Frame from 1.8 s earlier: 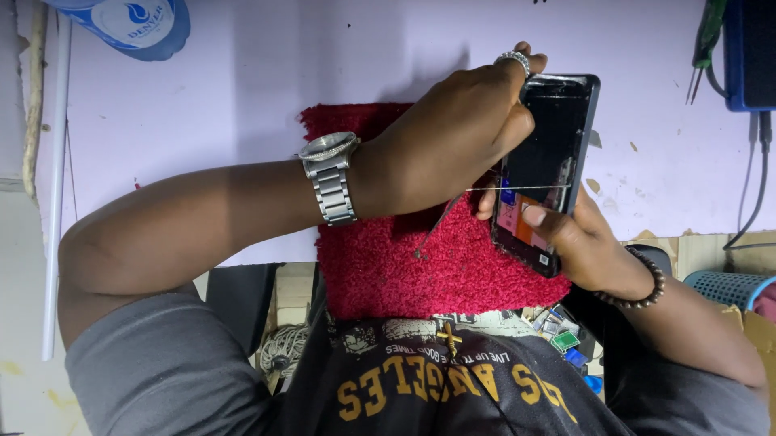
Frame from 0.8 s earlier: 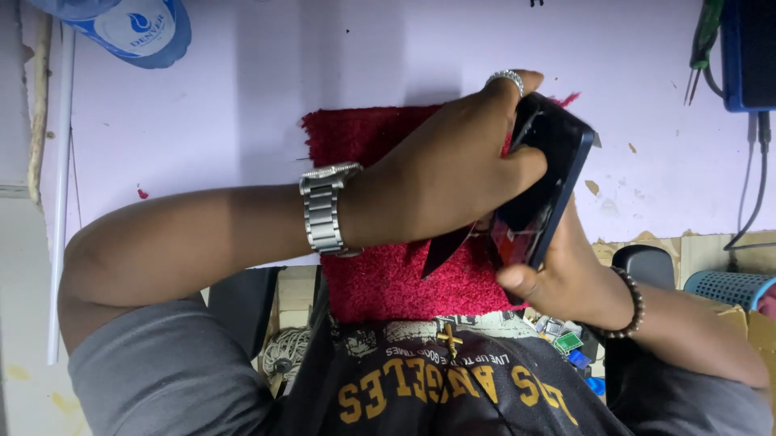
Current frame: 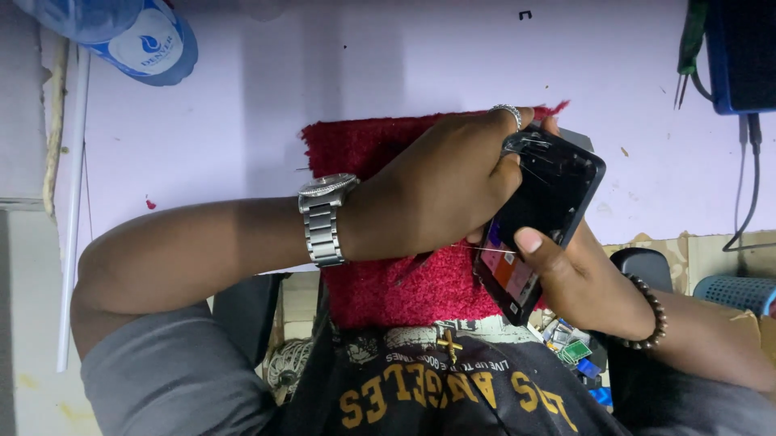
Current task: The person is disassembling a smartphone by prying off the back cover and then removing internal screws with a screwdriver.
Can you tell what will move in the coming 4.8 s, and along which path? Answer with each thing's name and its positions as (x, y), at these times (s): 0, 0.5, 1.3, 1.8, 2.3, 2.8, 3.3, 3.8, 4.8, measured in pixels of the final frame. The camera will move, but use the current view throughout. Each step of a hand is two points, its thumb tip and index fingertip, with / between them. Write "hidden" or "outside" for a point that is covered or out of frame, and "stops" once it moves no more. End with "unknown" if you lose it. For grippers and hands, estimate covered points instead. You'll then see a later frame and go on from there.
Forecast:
black smartphone body: (542, 218) (546, 212) (553, 209) (556, 206) (563, 203) (568, 201) (576, 199) (585, 198) (604, 189)
black phone back cover: (424, 256) (437, 247) (442, 241) (448, 235) (454, 230) (465, 221) (478, 206) (482, 199) (495, 184)
left hand: (504, 160)/(556, 117) (510, 169)/(534, 123) (512, 161)/(527, 144) (516, 160)/(538, 121) (519, 164)/(541, 131) (521, 160)/(546, 117) (522, 171)/(502, 173) (515, 160)/(487, 177) (515, 126)/(567, 94)
right hand: (524, 228)/(488, 182) (533, 212)/(483, 229) (538, 210)/(509, 242) (548, 211)/(511, 182) (554, 210)/(524, 188) (559, 209)/(498, 196) (573, 206)/(507, 191) (587, 204)/(513, 192) (617, 199)/(529, 185)

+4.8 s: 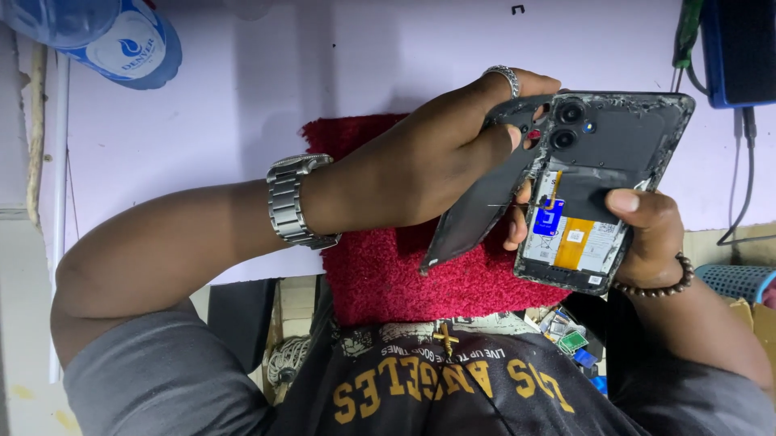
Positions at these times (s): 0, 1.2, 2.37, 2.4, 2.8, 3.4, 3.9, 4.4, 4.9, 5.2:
black smartphone body: (599, 189) (628, 166) (616, 163) (618, 162) (605, 171) (526, 194) (495, 197) (496, 204) (489, 212) (490, 213)
black phone back cover: (487, 188) (452, 142) (389, 180) (390, 181) (345, 127) (376, 147) stops
left hand: (508, 126)/(560, 92) (485, 52)/(523, 52) (445, 197)/(434, 142) (448, 195)/(437, 137) (439, 202)/(436, 164) (513, 227)/(516, 190) (475, 251)/(468, 219) (474, 253)/(478, 197) (471, 254)/(474, 192) (473, 255)/(478, 190)
right hand: (612, 200)/(523, 184) (643, 176)/(558, 158) (747, 171)/(557, 134) (747, 169)/(561, 131) (706, 195)/(581, 124) (599, 229)/(609, 135) (479, 234)/(505, 189) (530, 183)/(537, 185) (496, 198)/(510, 169) (502, 186)/(513, 180)

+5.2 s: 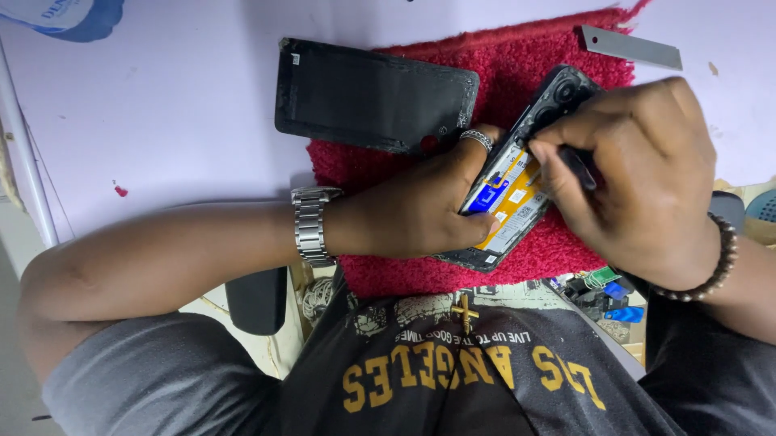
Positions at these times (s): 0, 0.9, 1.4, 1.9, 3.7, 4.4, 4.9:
black smartphone body: (521, 173) (529, 169) (536, 170) (540, 169) (456, 182) (440, 171) (442, 164)
green screwdriver: hidden hidden hidden hidden hidden (688, 239) (589, 289)
left hand: (499, 227)/(508, 143) (492, 219)/(505, 157) (487, 221)/(505, 153) (494, 220)/(509, 156) (481, 231)/(517, 194) (481, 231)/(485, 213) (462, 215)/(466, 201)
right hand: (539, 143)/(556, 133) (570, 148)/(592, 139) (562, 169)/(588, 156) (571, 214)/(647, 171) unknown

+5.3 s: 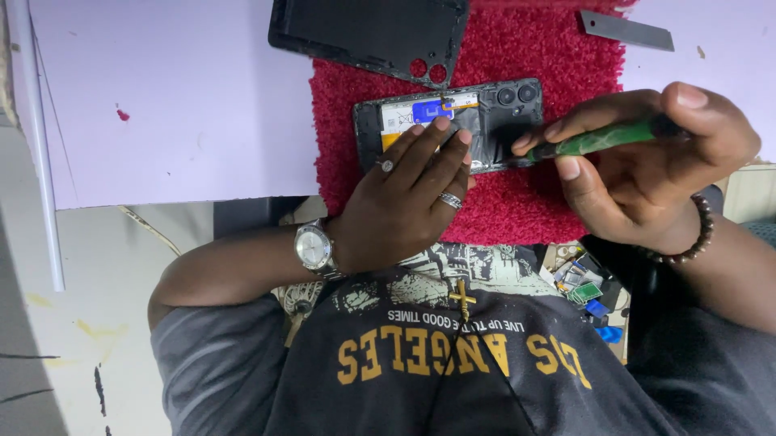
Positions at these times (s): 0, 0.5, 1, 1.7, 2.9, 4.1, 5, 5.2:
black smartphone body: (447, 125) (449, 124) (450, 124) (450, 126) (455, 140) (458, 140) (452, 135) (452, 135)
green screwdriver: (600, 139) (575, 143) (570, 164) (558, 151) (557, 132) (575, 121) (592, 83) (587, 83)
left hand: (464, 179)/(470, 162) (466, 180)/(468, 161) (467, 182)/(466, 167) (468, 176)/(467, 165) (512, 74)/(484, 101) (491, 114)/(467, 127) (514, 53)/(490, 63) (510, 65)/(480, 75)
right hand: (567, 151)/(663, 110) (541, 162)/(635, 107) (552, 181)/(608, 142) (536, 175)/(596, 121) (561, 153)/(586, 102) (556, 139)/(622, 74) (578, 90)/(676, 22) (570, 88)/(657, 26)

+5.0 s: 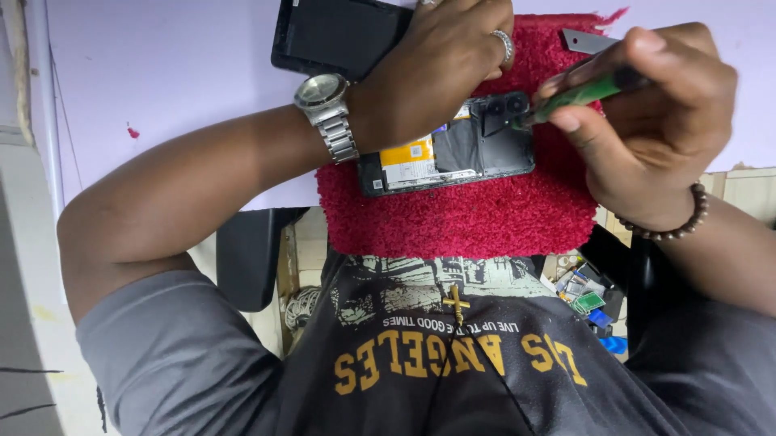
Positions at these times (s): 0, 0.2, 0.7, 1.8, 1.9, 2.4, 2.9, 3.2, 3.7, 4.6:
green screwdriver: (576, 97) (572, 97) (556, 116) (545, 102) (542, 91) (539, 108) (547, 114) (549, 106) (559, 106) (563, 98)
left hand: (503, 69)/(481, 79) (501, 80)/(472, 90) (479, 134)/(462, 93) (492, 93)/(485, 81) (486, 86)/(482, 78) (496, 70)/(495, 72) (467, 73)/(489, 50) (457, 45)/(474, 26) (477, 24)/(477, 27) (483, 60)/(460, 77)
right hand: (564, 103)/(648, 40) (556, 102)/(632, 44) (540, 130)/(603, 73) (534, 126)/(584, 43) (541, 113)/(587, 34) (539, 122)/(570, 70) (551, 127)/(607, 72) (560, 117)/(610, 61) (552, 124)/(622, 59) (557, 105)/(623, 46)

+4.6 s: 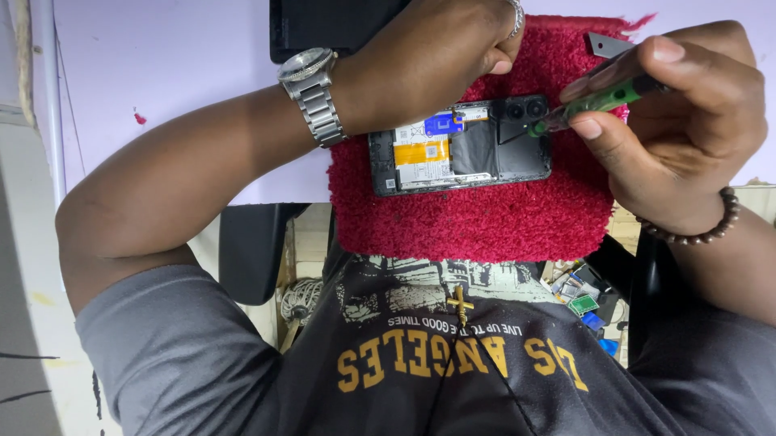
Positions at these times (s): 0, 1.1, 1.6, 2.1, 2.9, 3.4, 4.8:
black smartphone body: (458, 147) (458, 147) (458, 147) (466, 162) (461, 147) (460, 148) (460, 158)
green screwdriver: (592, 103) (571, 131) (584, 119) (660, 86) (612, 67) (574, 98) (592, 91)
left hand: (507, 60)/(483, 76) (482, 73)/(479, 88) (486, 77)/(477, 94) (511, 150)/(490, 152) (492, 73)/(472, 88) (480, 145)/(467, 89) (481, 147)/(477, 99)
right hand: (584, 110)/(661, 53) (557, 156)/(621, 92) (564, 135)/(631, 66) (623, 102)/(757, 12) (572, 86)/(686, 7) (558, 111)/(629, 40) (556, 117)/(598, 33)

